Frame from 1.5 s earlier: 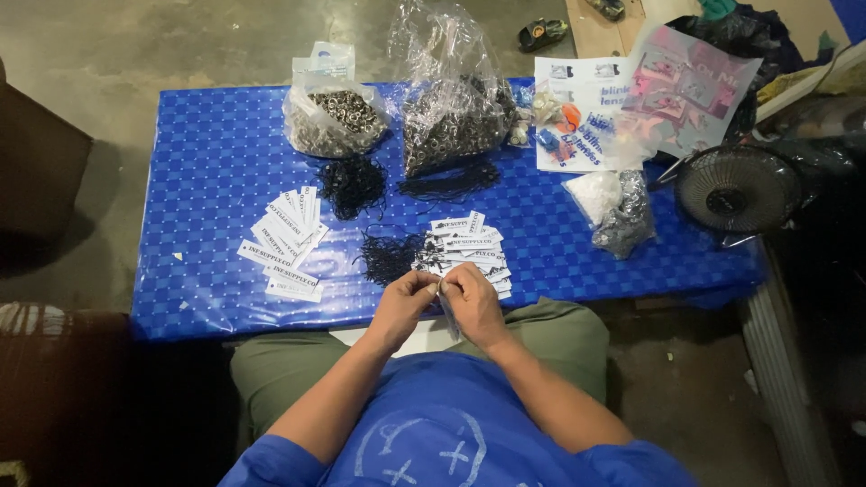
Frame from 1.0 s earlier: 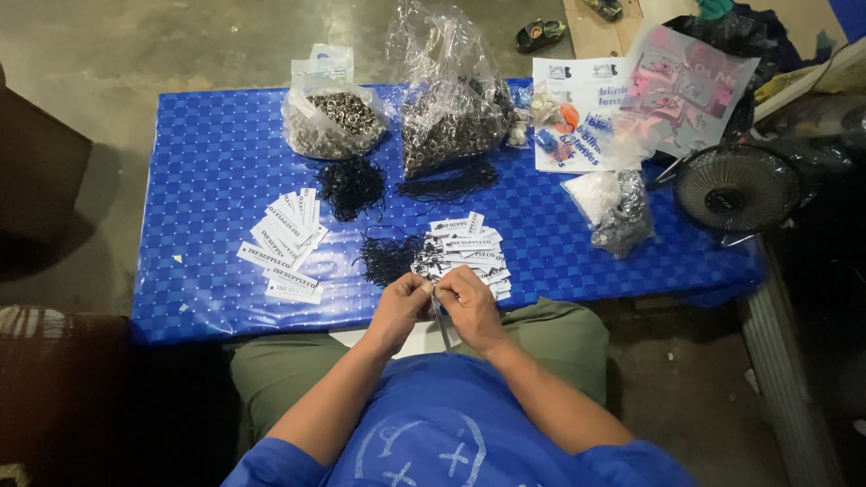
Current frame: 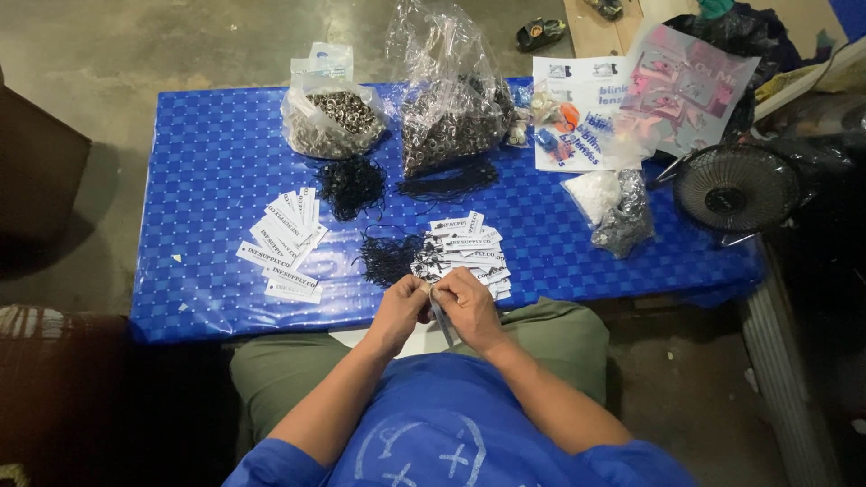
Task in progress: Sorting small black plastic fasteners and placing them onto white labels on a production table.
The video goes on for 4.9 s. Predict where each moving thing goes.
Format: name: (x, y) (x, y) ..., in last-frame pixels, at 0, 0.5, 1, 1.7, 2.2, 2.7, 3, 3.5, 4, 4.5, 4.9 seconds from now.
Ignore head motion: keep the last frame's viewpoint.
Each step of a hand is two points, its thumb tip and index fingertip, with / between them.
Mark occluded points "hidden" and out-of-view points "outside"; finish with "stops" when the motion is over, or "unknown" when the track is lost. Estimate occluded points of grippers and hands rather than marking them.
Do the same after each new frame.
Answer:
white printed label tag: (441, 317) (439, 317) (437, 314) (436, 308) (436, 296) (439, 289) (443, 284) (455, 279) (464, 278) (468, 271) (482, 256)
thin black string fastener: hidden hidden hidden hidden (418, 285) (416, 281) (405, 278) (395, 275) (394, 273) (407, 271) hidden
left hand: (430, 287)/(433, 293) (426, 285)/(429, 293) (428, 288)/(430, 295) (426, 288)/(428, 296) (419, 285)/(425, 290) (419, 281)/(424, 286) (386, 269)/(396, 269) (336, 250)/(333, 255) (332, 259)/(332, 259) (360, 265)/(362, 264) (380, 262)/(383, 258)
right hand: (433, 288)/(435, 295) (433, 289)/(434, 294) (435, 291)/(430, 278) (436, 294)/(425, 281) (427, 302)/(422, 284) (433, 296)/(422, 276) (442, 292)/(427, 273) (453, 288)/(442, 275) (453, 284)/(449, 284) (461, 277)/(473, 262) (476, 268)/(488, 252)

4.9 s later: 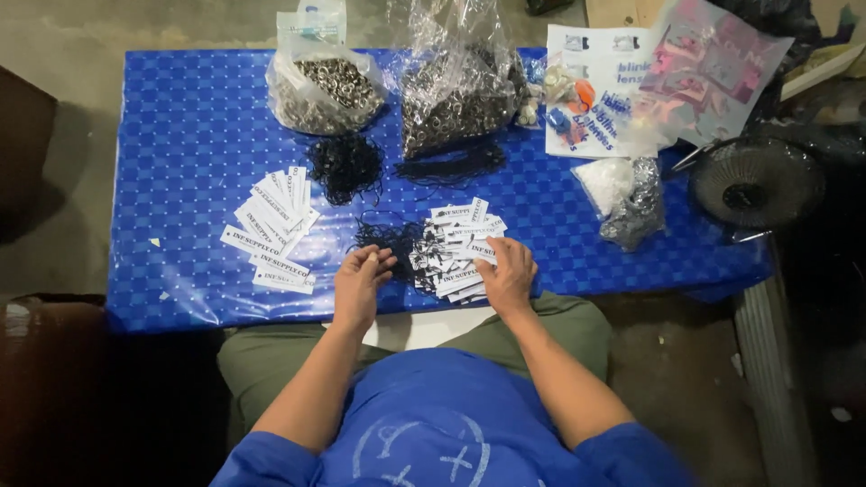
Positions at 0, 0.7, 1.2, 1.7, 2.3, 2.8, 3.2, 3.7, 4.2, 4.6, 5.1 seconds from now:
thin black string fastener: hidden hidden hidden hidden hidden hidden hidden hidden hidden (504, 159) (423, 271)
left hand: (373, 253)/(377, 248) (368, 254)/(369, 248) (371, 260)/(368, 250) (399, 286)/(360, 253) (408, 296)/(366, 255) (407, 297)/(367, 256) (407, 298)/(367, 257) (408, 297)/(368, 256) (409, 295)/(367, 256) (404, 289)/(352, 252) (411, 258)/(409, 239)
right hand: (475, 259)/(488, 242) (473, 259)/(486, 240) (475, 261)/(488, 241) (480, 240)/(490, 218) (510, 219)/(512, 205) (498, 205)/(501, 185) (494, 202)/(500, 176) (499, 202)/(504, 200) (514, 207)/(515, 200) (516, 149)/(519, 140) (424, 298)/(429, 294)

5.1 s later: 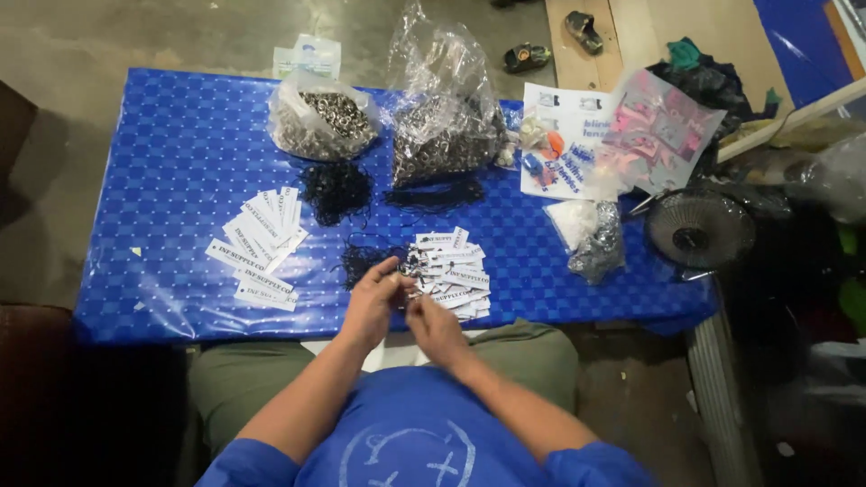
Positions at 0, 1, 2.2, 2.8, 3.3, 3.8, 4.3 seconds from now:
thin black string fastener: (407, 289) (423, 296) (430, 298) (414, 327) (416, 328) (434, 318) (432, 320)
left hand: (397, 276)/(395, 259) (381, 298)/(375, 307) (386, 303)/(388, 313) (411, 325)/(407, 334) (413, 328)/(407, 337) (336, 296)/(310, 274) (313, 307)/(279, 282)
right hand: (407, 316)/(411, 313) (474, 300)/(476, 295) (475, 302)/(473, 294) (410, 333)/(416, 330) (415, 333)/(423, 337) (433, 318)/(435, 326) (433, 320)/(437, 327)

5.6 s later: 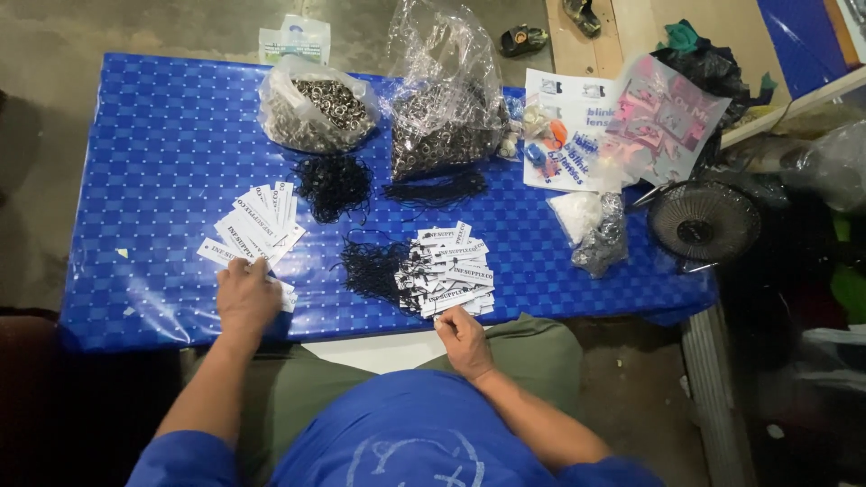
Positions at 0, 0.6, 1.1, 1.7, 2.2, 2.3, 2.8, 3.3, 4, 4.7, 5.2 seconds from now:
white printed label tag: hidden hidden hidden (283, 265) (332, 273) (358, 280) (435, 319) (432, 316) (445, 306) (448, 314) (443, 324)
left hand: (274, 283)/(262, 267) (291, 287)/(271, 273) (296, 291)/(278, 290) (253, 249)/(246, 264) (294, 271)/(286, 255) (318, 288)/(316, 271) (398, 329)/(394, 323) (398, 309)/(396, 291) (447, 312)/(432, 265) (437, 297)/(437, 271) (431, 300)/(440, 286)
right hand: (438, 320)/(442, 328) (440, 320)/(444, 330) (442, 320)/(445, 328) (441, 321)/(445, 329) (441, 322)/(444, 328) (442, 322)/(445, 328) (459, 314)/(461, 322) (450, 302)/(450, 312) (462, 285)/(459, 292) (467, 296)/(462, 309) (460, 298)/(458, 310)

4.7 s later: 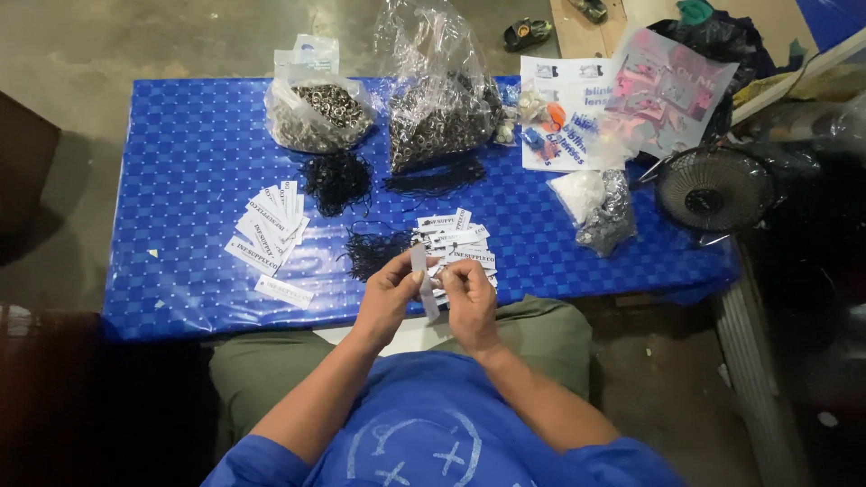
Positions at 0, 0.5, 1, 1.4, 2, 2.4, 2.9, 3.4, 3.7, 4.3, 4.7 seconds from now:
white printed label tag: (425, 281) (423, 292) (419, 308) (435, 283) (418, 296) (427, 297) (425, 299) (405, 318) (411, 319) stops
left hand: (424, 272)/(424, 249) (419, 276)/(429, 264) (427, 287)/(432, 288) (441, 296)/(435, 259) (421, 282)/(417, 264) (427, 287)/(431, 277) (428, 287)/(432, 278) (418, 287)/(424, 291) (420, 289)/(424, 291) (413, 286)/(408, 291) (413, 286)/(404, 287)
right hand: (450, 269)/(446, 281) (444, 271)/(443, 283) (433, 275)/(436, 287) (455, 269)/(453, 271) (430, 285)/(428, 297) (436, 283)/(434, 293) (436, 278)/(437, 289) (426, 287)/(427, 296) (425, 289)/(426, 295) (425, 294)/(417, 297) (408, 320)/(416, 296)

